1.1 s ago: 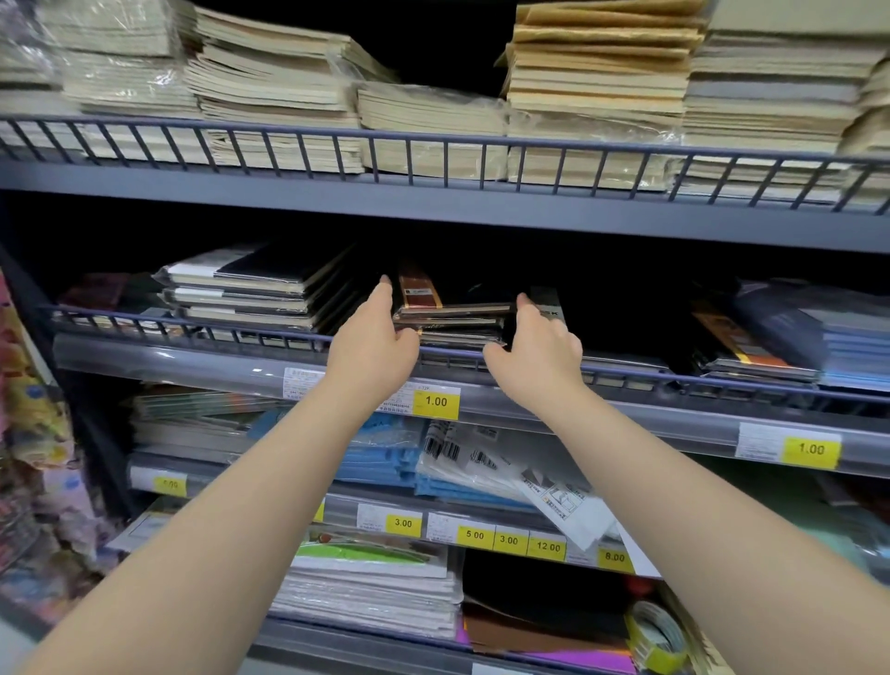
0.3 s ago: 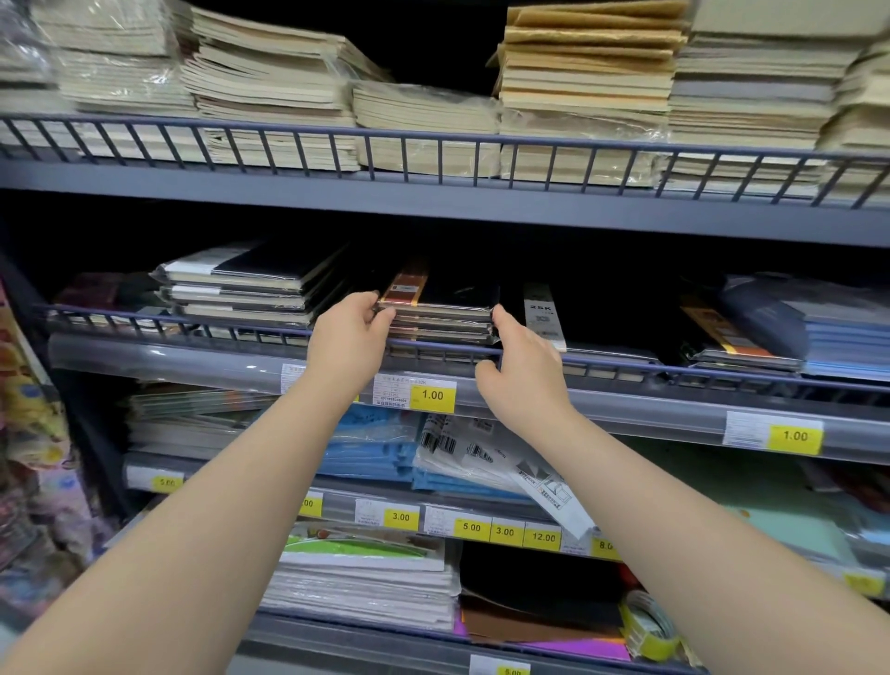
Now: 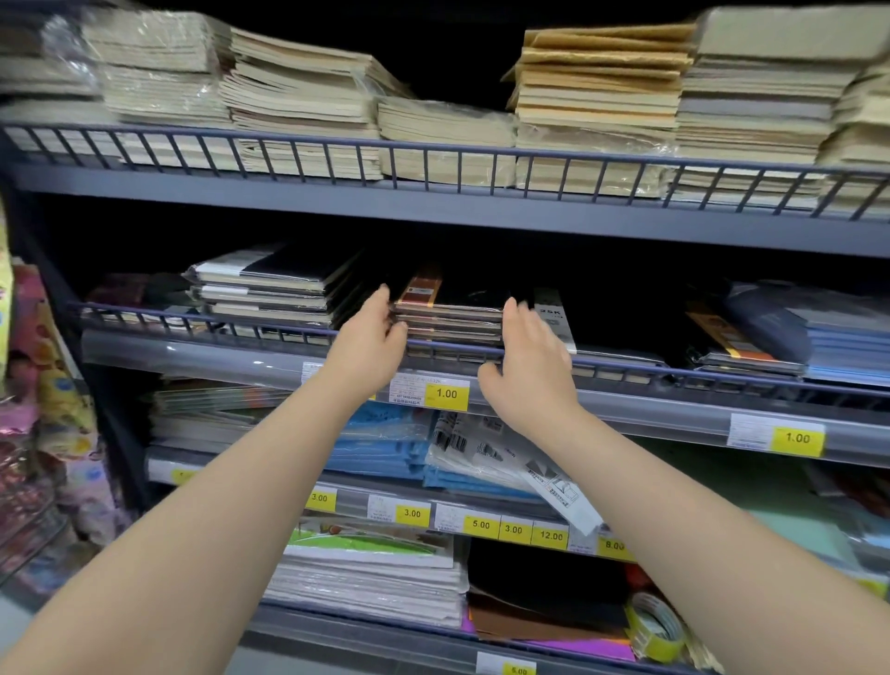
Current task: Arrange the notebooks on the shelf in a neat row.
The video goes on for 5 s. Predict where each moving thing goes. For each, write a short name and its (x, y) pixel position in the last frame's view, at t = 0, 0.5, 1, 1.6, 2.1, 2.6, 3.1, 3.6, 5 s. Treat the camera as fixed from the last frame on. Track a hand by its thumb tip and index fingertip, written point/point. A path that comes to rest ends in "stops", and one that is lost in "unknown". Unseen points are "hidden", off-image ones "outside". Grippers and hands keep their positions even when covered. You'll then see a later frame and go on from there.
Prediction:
left hand: (402, 321)/(385, 282) (270, 386)/(254, 333) (238, 370)/(225, 321) (208, 314)/(216, 295) (228, 266)/(232, 278) (252, 295)/(242, 278) (248, 298)/(230, 271) (248, 310)/(229, 284) (244, 305)/(218, 258)
right hand: (489, 359)/(509, 296) (325, 411)/(318, 341) (280, 381)/(287, 327) (301, 333)/(315, 305) (330, 290)/(355, 277) (319, 308)/(342, 285) (323, 305)/(346, 287) (321, 333)/(349, 305) (315, 329)/(344, 276)

